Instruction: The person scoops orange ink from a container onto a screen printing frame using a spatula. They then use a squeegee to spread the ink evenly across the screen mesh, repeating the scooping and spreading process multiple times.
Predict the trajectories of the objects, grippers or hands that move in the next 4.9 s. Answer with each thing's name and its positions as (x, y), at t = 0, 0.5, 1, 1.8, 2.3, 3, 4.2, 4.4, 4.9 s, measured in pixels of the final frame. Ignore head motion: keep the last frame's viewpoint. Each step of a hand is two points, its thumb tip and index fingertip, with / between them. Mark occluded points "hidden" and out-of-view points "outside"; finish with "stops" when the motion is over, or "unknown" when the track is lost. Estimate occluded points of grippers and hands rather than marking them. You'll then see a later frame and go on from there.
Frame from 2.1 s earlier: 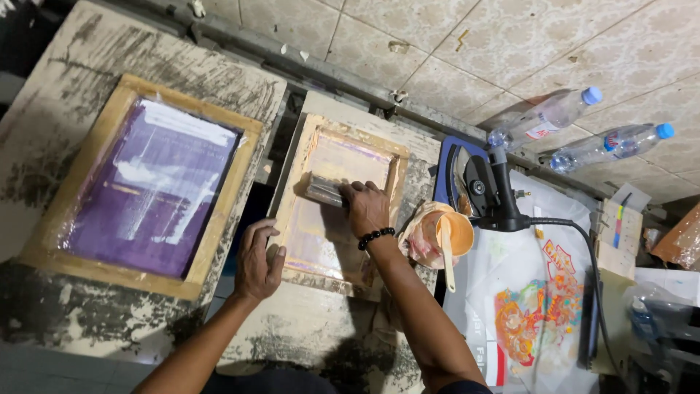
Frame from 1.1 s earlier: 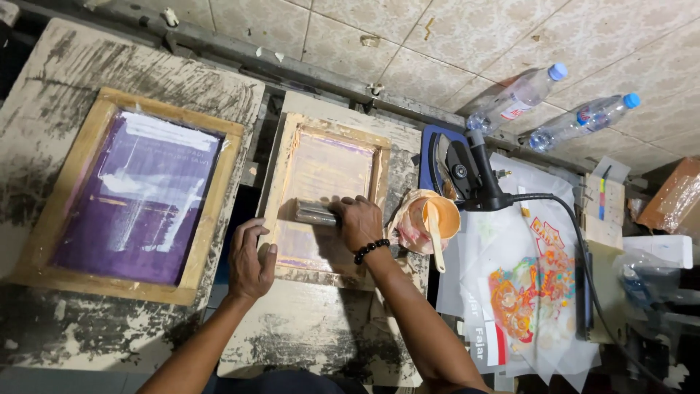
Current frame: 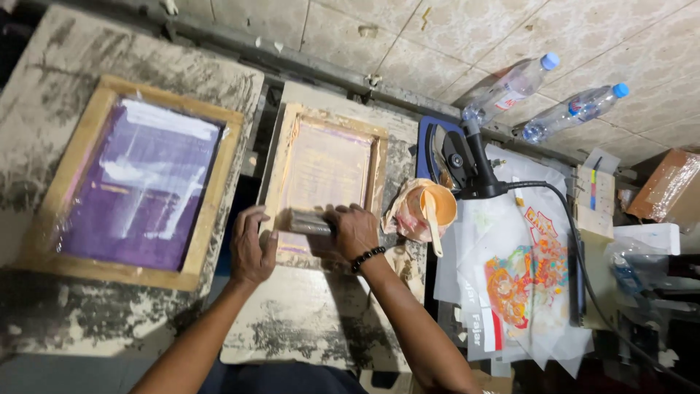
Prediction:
dark-handled squeegee: (315, 224) (339, 180) (324, 171) (318, 173) (326, 160) (325, 179) (321, 207) (316, 211) (313, 224)
right hand: (334, 225)/(331, 224) (352, 190)/(349, 185) (339, 167)/(335, 168) (329, 184)/(329, 176) (341, 165)/(335, 155) (339, 184)/(336, 183) (334, 207)/(331, 207) (330, 213)/(327, 213) (328, 227)/(326, 226)

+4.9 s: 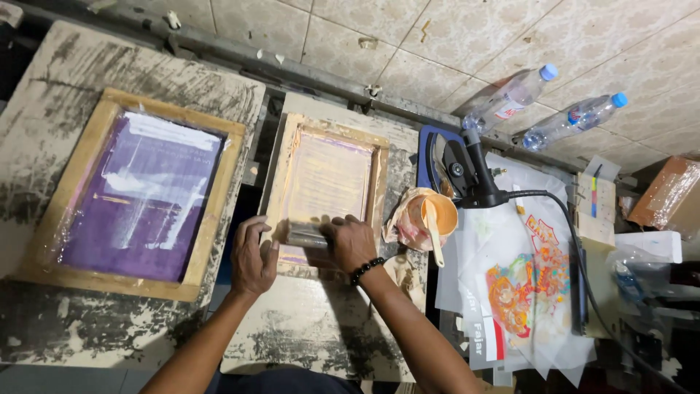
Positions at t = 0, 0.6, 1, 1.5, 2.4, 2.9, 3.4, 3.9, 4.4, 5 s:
dark-handled squeegee: (313, 235) (330, 147) (317, 183) (334, 213) (327, 214) (326, 216) (332, 144) (321, 168) (314, 235) (329, 178)
right hand: (327, 238)/(326, 237) (347, 154)/(345, 151) (328, 177)/(331, 180) (346, 221)/(345, 217) (345, 218)/(342, 215) (342, 232)/(341, 225) (347, 159)/(348, 156) (340, 177)/(341, 176) (331, 240)/(327, 237) (344, 185)/(340, 179)

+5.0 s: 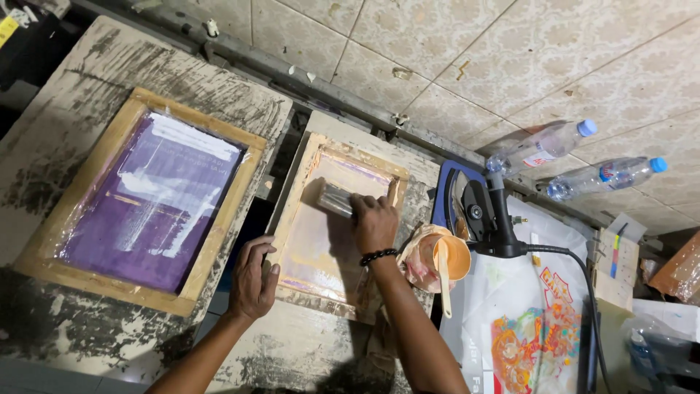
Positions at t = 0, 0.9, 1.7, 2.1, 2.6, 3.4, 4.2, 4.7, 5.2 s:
dark-handled squeegee: (342, 202) (349, 178) (335, 201) (349, 221) (339, 201) (330, 229) (316, 262) (365, 251) (348, 246)
left hand: (273, 262)/(276, 253) (274, 266)/(275, 249) (271, 262)/(275, 252) (272, 265)/(273, 250) (273, 265)/(274, 248) (274, 261)/(275, 251) (274, 261)/(275, 251) (325, 300)/(322, 295) (328, 259)/(294, 251)
right hand: (357, 212)/(354, 205) (365, 182)/(358, 167) (350, 211)/(346, 201) (361, 221)/(352, 213) (354, 203)/(346, 194) (344, 235)/(343, 234) (329, 269)/(328, 263) (360, 248)/(366, 245) (342, 253)/(337, 260)

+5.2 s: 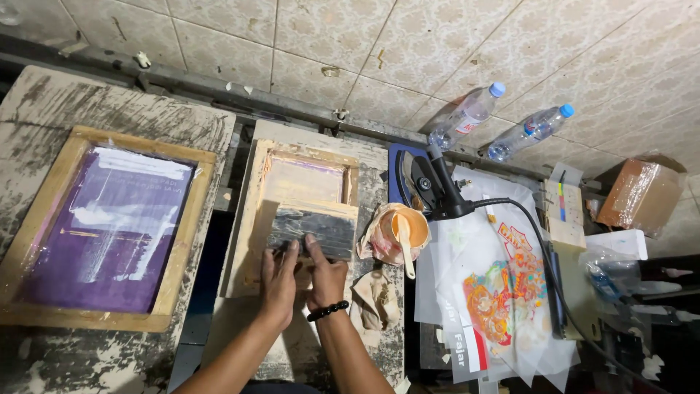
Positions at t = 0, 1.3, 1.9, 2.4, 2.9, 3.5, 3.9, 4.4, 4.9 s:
dark-handled squeegee: (313, 231) (280, 220) (275, 224) (268, 229) (263, 245) (252, 251) (256, 247) (257, 242) (269, 244)
cream ink spatula: (406, 246) (388, 262) (351, 279) (342, 272) (344, 234) (330, 218) (311, 215) (315, 221) (353, 217)
left hand: (295, 246)/(265, 250) (263, 192)/(251, 185) (257, 193)/(248, 188) (248, 198)/(241, 188) (244, 214)/(236, 205) (235, 222)/(226, 218) (242, 220)/(234, 217) (241, 215)/(231, 212) (251, 227)/(255, 224)
right hand: (306, 236)/(304, 245) (408, 282)/(403, 268) (374, 292)/(369, 282) (369, 284)/(365, 276) (362, 248)/(361, 238) (334, 226)/(341, 226) (321, 233)/(320, 224) (326, 256)/(320, 240) (373, 255)/(363, 251)

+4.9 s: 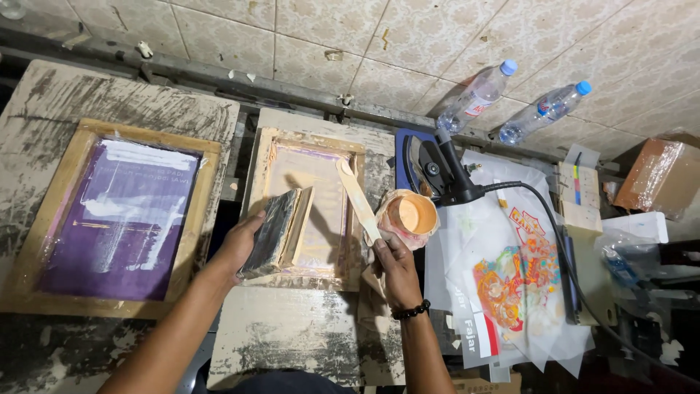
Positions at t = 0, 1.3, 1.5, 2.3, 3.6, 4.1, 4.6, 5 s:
dark-handled squeegee: (276, 232) (271, 231) (269, 229) (262, 235) (249, 237) (249, 234) (256, 231) (266, 235)
cream ink spatula: (360, 204) (321, 256) (348, 235) (328, 204) (312, 220) (304, 223) (360, 246) (372, 241)
left hand: (258, 215)/(262, 212) (257, 214)/(256, 222) (253, 211)/(247, 221) (244, 221)/(243, 218) (217, 224)/(222, 220) (217, 222)/(222, 217) (257, 214)/(284, 220) (276, 226)/(311, 224)
right hand: (380, 241)/(370, 237) (355, 286)/(343, 276) (375, 274)/(365, 272) (330, 250)/(333, 222) (335, 252)/(327, 233) (323, 249)/(313, 235) (391, 277)/(379, 259) (404, 275)/(389, 266)

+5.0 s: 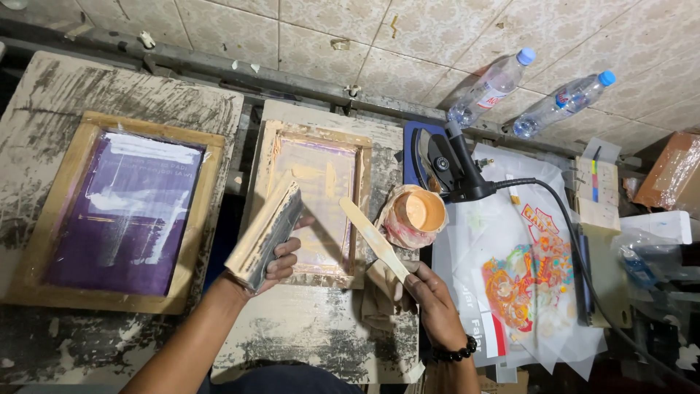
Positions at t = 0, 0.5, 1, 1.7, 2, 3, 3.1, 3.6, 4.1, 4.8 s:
dark-handled squeegee: (266, 233) (291, 211) (292, 227) (289, 228) (288, 228) (256, 209) (250, 207) (238, 208) (247, 208) (279, 215)
cream ink spatula: (375, 241) (389, 224) (379, 206) (378, 209) (377, 228) (371, 230) (355, 226) (322, 218) (328, 243) (431, 230)
left hand: (277, 224)/(312, 222) (273, 238)/(283, 229) (293, 245)/(276, 251) (295, 248)/(273, 252) (289, 242)/(270, 250) (251, 227)/(238, 221) (245, 218)/(229, 225) (240, 218)/(219, 226) (242, 223)/(224, 219) (272, 229)/(253, 207)
right hand: (407, 277)/(392, 267) (423, 255)/(414, 251) (408, 228)/(402, 219) (408, 230)/(403, 225) (407, 240)/(399, 233) (404, 259)/(394, 251) (383, 259)/(376, 246) (334, 263)/(331, 237) (356, 271)/(351, 252) (454, 254)/(447, 242)

